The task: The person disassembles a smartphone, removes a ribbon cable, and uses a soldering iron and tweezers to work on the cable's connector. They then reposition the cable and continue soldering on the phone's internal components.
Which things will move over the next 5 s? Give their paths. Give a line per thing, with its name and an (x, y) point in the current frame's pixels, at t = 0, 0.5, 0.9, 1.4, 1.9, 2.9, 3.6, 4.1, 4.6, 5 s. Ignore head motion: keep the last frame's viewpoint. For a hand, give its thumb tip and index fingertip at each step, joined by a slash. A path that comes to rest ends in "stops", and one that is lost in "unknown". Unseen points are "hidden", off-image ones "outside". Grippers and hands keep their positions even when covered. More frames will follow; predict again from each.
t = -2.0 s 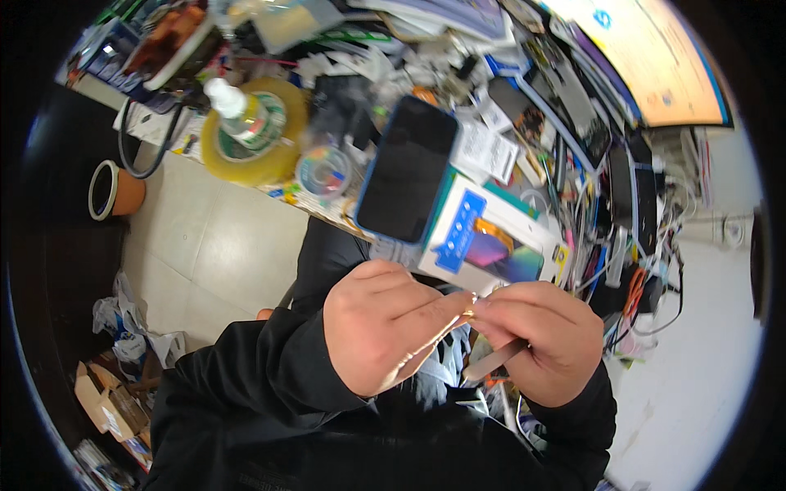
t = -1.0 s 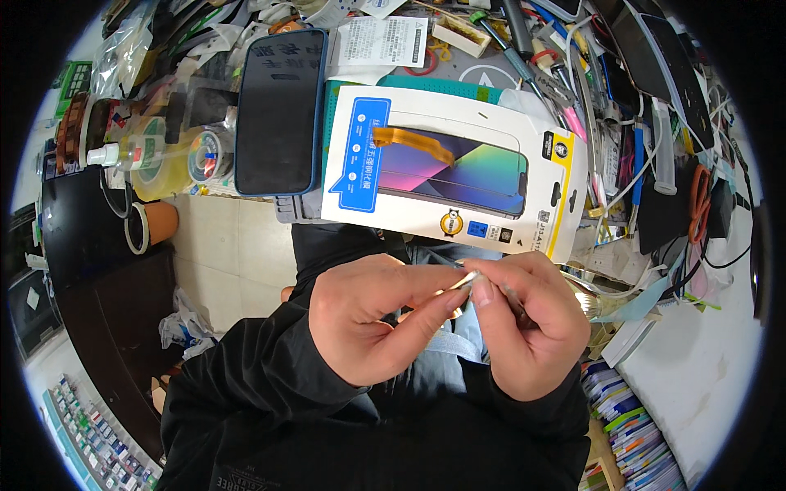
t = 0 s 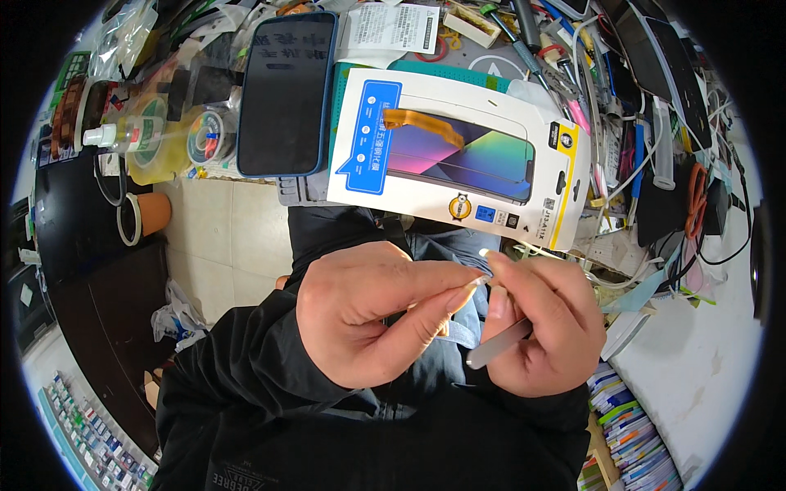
metal tweezers: (501, 342) (564, 264) (559, 346) (488, 380) (458, 363) (552, 317) (601, 347) (399, 330) (323, 326) (318, 352)
wooden cotton swab: (464, 291) (456, 311) (430, 269) (410, 321) (398, 337) (333, 38) (333, 38) hidden hidden hidden
small white cotton tuft: (483, 280) (468, 305) (438, 266) (447, 297) (451, 290) (477, 281) hidden hidden hidden hidden
left hand: (447, 297)/(466, 278) (439, 314)/(455, 306) (407, 275)/(434, 282) (422, 304)/(438, 305) (426, 302)/(442, 304) (422, 241)/(459, 174) (356, 281)/(346, 275) (262, 218)/(294, 254) (222, 210)/(290, 274) (231, 271)/(254, 280)
right hand: (485, 296)/(497, 264) (552, 265)/(570, 232) (491, 307)/(491, 278) (461, 304)/(460, 277) (478, 300)/(464, 272) (489, 297)/(489, 277) (651, 349)/(560, 309) (433, 443)/(437, 359) (335, 428)/(353, 349) (328, 401)/(318, 370)

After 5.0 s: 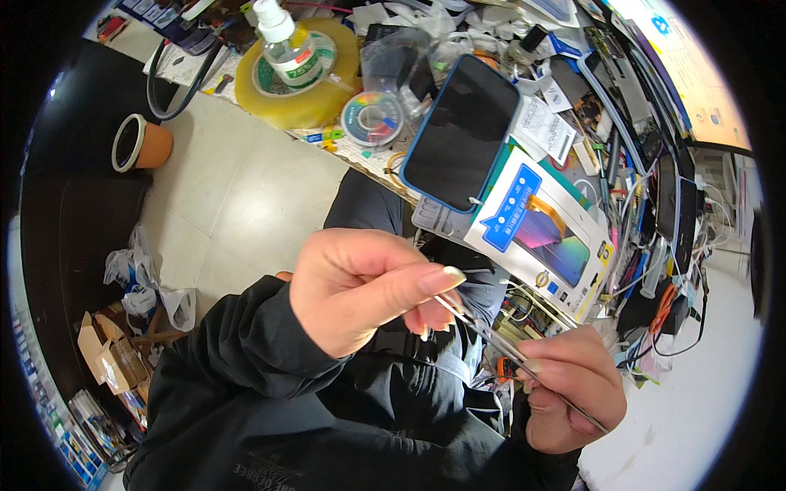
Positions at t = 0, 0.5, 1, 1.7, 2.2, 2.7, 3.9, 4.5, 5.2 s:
metal tweezers: (521, 358) (600, 299) hidden hidden hidden outside outside hidden (698, 133)
small white bottle cap: hidden hidden hidden hidden hidden (203, 82) (196, 52) hidden hidden
clear jar with white lid: (251, 11) (251, 11) (251, 11) (251, 11) (251, 11) (251, 11) (291, 3) (253, 10) (253, 10)
left hand: (437, 278)/(448, 292) (130, 79)/(148, 35) outside outside outside (182, 73)/(204, 75) (181, 46)/(194, 56) outside outside
right hand: (511, 396)/(534, 369) (638, 345)/(625, 306) unknown

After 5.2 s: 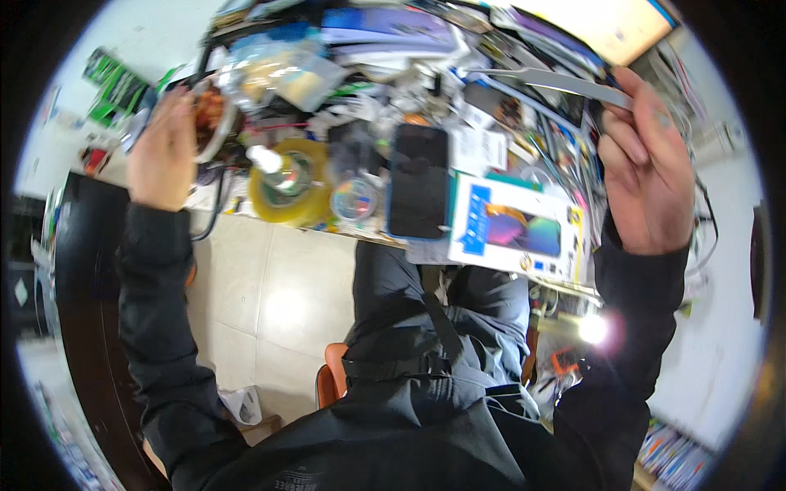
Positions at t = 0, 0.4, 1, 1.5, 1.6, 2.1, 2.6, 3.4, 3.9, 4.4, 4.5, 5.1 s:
metal tweezers: (559, 82) (551, 317) (605, 294) (606, 281) (599, 276) (585, 275) (582, 281) stops
small white cotton tuft: (462, 72) (495, 294) (583, 258) (584, 248) (575, 245) (559, 252) (554, 260) (555, 263) stops
orange ribbon cable: (506, 211) (506, 211) (501, 207) (557, 240) (556, 239) (528, 248) (528, 250) (526, 259) stops
left hand: (188, 105)/(188, 95) (542, 349)/(550, 313) (506, 230)/(530, 217) (549, 259)/(554, 237) (555, 272)/(549, 242) (561, 289)/(540, 249) (563, 286)/(546, 248) (535, 272)/(545, 254) stops
right hand: (653, 104)/(613, 74) (616, 336)/(601, 325) (620, 318)/(616, 298) (624, 309)/(619, 286) (619, 305)/(612, 284) (605, 296)/(597, 282) (601, 295)/(595, 284) stops

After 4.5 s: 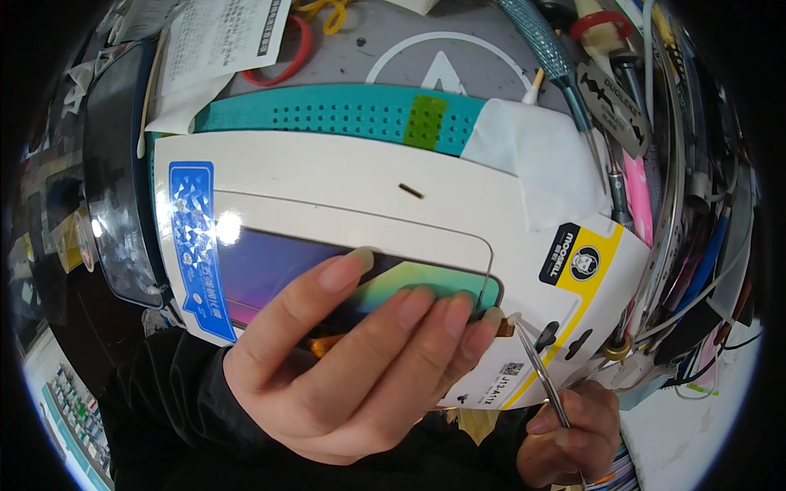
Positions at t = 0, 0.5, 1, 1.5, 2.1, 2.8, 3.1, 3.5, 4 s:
small white cotton tuft: (515, 319) (508, 325) (505, 335) (507, 336) (505, 325) (505, 332) (509, 323) (511, 327) (512, 320)

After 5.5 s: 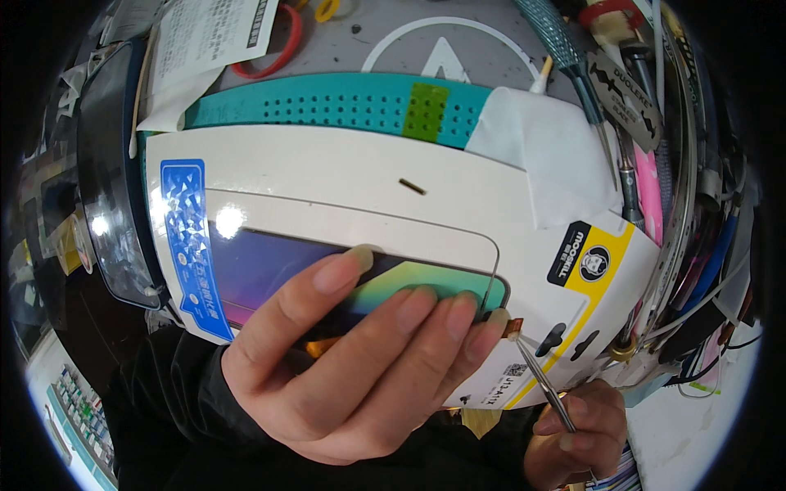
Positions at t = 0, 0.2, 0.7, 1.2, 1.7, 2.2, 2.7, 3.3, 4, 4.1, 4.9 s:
metal tweezers: (556, 404) (557, 403) (557, 404) (556, 404) (603, 412) (557, 384) (554, 383) (558, 393) (561, 396) (564, 396) (576, 395)
small white cotton tuft: (515, 336) (515, 336) (514, 337) (514, 336) (597, 361) (523, 323) (521, 324) (521, 327) (522, 325) (523, 325) (539, 332)
left hand: (437, 337)/(480, 334) (435, 336)/(478, 334) (431, 337)/(477, 333) (431, 336)/(478, 334) (436, 335)/(477, 330) (441, 336)/(478, 332) (441, 345)/(485, 336) (445, 351)/(492, 341) (438, 341)/(492, 342) (436, 341)/(490, 341) unknown
right hand: (561, 453)/(557, 429) (562, 456)/(557, 428) (562, 452)/(560, 431) (559, 454)/(563, 431) (567, 475)/(588, 466) (555, 450)/(564, 444) (558, 444)/(560, 443) (567, 456)/(572, 448) (560, 482)/(589, 442) (561, 482)/(588, 441) (579, 483)/(598, 432)

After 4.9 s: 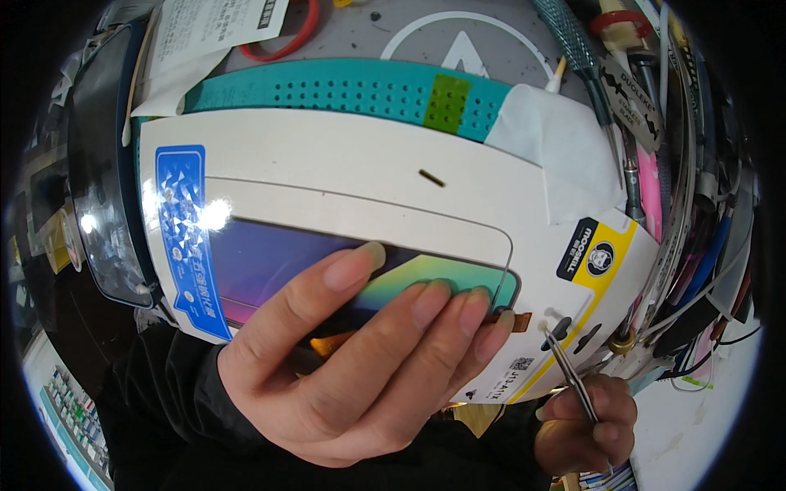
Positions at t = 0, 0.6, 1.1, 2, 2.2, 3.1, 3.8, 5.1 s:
metal tweezers: (577, 388) (567, 391) stops
small white cotton tuft: (544, 327) (522, 329) (524, 324) (518, 334) stops
right hand: (582, 473)/(600, 423) (590, 471)/(589, 422) (568, 454)/(577, 421) (587, 456)/(581, 426) (584, 454)/(578, 427) (584, 459)/(579, 426) (581, 459)/(574, 424) (566, 454)/(576, 423)

